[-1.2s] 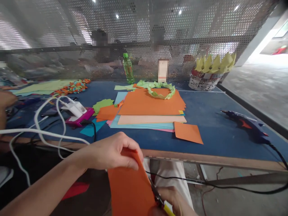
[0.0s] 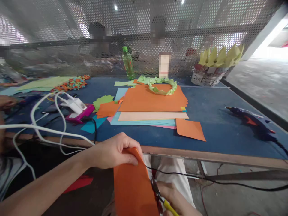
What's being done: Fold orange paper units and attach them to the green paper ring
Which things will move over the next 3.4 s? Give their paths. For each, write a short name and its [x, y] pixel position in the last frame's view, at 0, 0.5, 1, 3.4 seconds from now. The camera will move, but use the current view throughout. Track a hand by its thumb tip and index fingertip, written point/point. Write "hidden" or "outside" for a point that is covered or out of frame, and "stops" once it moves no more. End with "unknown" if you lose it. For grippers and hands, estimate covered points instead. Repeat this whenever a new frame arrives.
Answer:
large orange paper sheets: [134, 187] [132, 190] [134, 190] [139, 194]
scissors with red and yellow handles: [162, 199] [162, 201] [163, 200] [168, 200]
left hand: [140, 163]/[144, 166] [140, 167]/[145, 168] [141, 169]/[145, 170] [154, 166]/[146, 177]
right hand: outside/[148, 200] outside/[154, 214] outside/[147, 207] outside/[153, 206]

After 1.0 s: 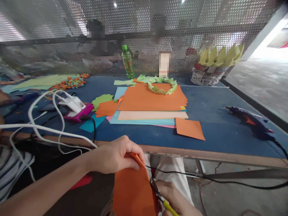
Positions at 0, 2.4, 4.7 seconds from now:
large orange paper sheets: [134, 190] [138, 193] [143, 98]
scissors with red and yellow handles: [162, 199] [167, 199] [232, 137]
left hand: [141, 168]/[144, 169] [153, 165]/[145, 176] [109, 71]/[116, 72]
right hand: outside/[147, 206] outside/[153, 205] [226, 137]/[234, 129]

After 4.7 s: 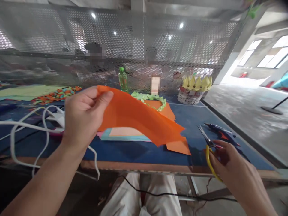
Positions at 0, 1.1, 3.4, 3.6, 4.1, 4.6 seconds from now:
large orange paper sheets: [137, 117] [132, 145] [144, 173] stops
left hand: [112, 96]/[116, 95] [115, 170]/[129, 167] [128, 172]/[132, 177] [130, 172]/[134, 177] [132, 171]/[138, 174] [131, 171]/[135, 178]
right hand: [208, 151]/[214, 144] [174, 155]/[171, 146] [165, 188]/[161, 191] [164, 191]/[162, 191] [163, 191]/[160, 202] [162, 190]/[160, 192]

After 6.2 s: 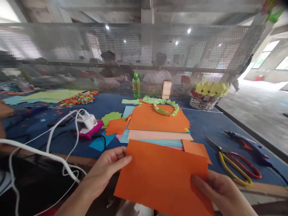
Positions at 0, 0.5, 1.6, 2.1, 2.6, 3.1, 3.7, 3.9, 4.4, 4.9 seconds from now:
large orange paper sheets: [164, 177] [163, 166] [169, 173] [169, 173] [171, 178] [161, 175] [157, 173] [160, 176] [165, 175] [162, 164]
left hand: [134, 155]/[136, 152] [137, 149]/[137, 147] [130, 154]/[134, 155] [141, 156]/[135, 153] [143, 160]/[138, 164] [151, 163]/[147, 167] [138, 162]/[133, 167] [138, 161]/[132, 166] [143, 154]/[138, 161] [141, 143]/[141, 147]
right hand: [193, 173]/[189, 179] [190, 162]/[185, 166] [203, 155]/[198, 160] [203, 158]/[199, 166] [206, 165]/[201, 175] [174, 160]/[172, 153] [187, 157]/[193, 171] [198, 158]/[203, 173] [200, 159]/[211, 176] [207, 156]/[207, 167]

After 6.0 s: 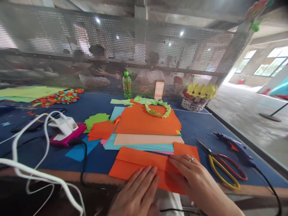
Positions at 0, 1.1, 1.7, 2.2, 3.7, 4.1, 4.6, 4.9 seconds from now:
large orange paper sheets: [148, 166] [145, 162] [149, 166] [148, 163] [160, 172] [163, 173] [165, 171] [164, 170]
right hand: [176, 170]/[167, 161] [178, 145]/[177, 150] [172, 159]/[169, 150] [177, 153]/[179, 160] [188, 189]/[185, 194] [194, 199]/[191, 207] [193, 201]/[192, 212] [189, 200]/[186, 205]

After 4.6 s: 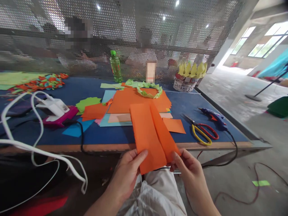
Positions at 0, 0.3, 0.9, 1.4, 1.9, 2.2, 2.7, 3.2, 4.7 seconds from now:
large orange paper sheets: [153, 137] [153, 137] [147, 137] [139, 134] [145, 151] [146, 138] [148, 135] [146, 130] [144, 128]
left hand: [150, 148]/[153, 146] [151, 148]/[153, 147] [148, 151]/[151, 150] [149, 153]/[150, 151] [120, 134]/[120, 124] [119, 133]/[121, 129] [124, 138]/[129, 138] [123, 141]/[130, 139] [127, 131]/[127, 130]
right hand: [173, 153]/[173, 161] [170, 153]/[169, 157] [162, 156]/[160, 159] [163, 152]/[163, 157] [170, 150]/[173, 152] [180, 137]/[175, 136] [178, 131]/[167, 134] [171, 136]/[168, 136] [164, 126]/[167, 128]

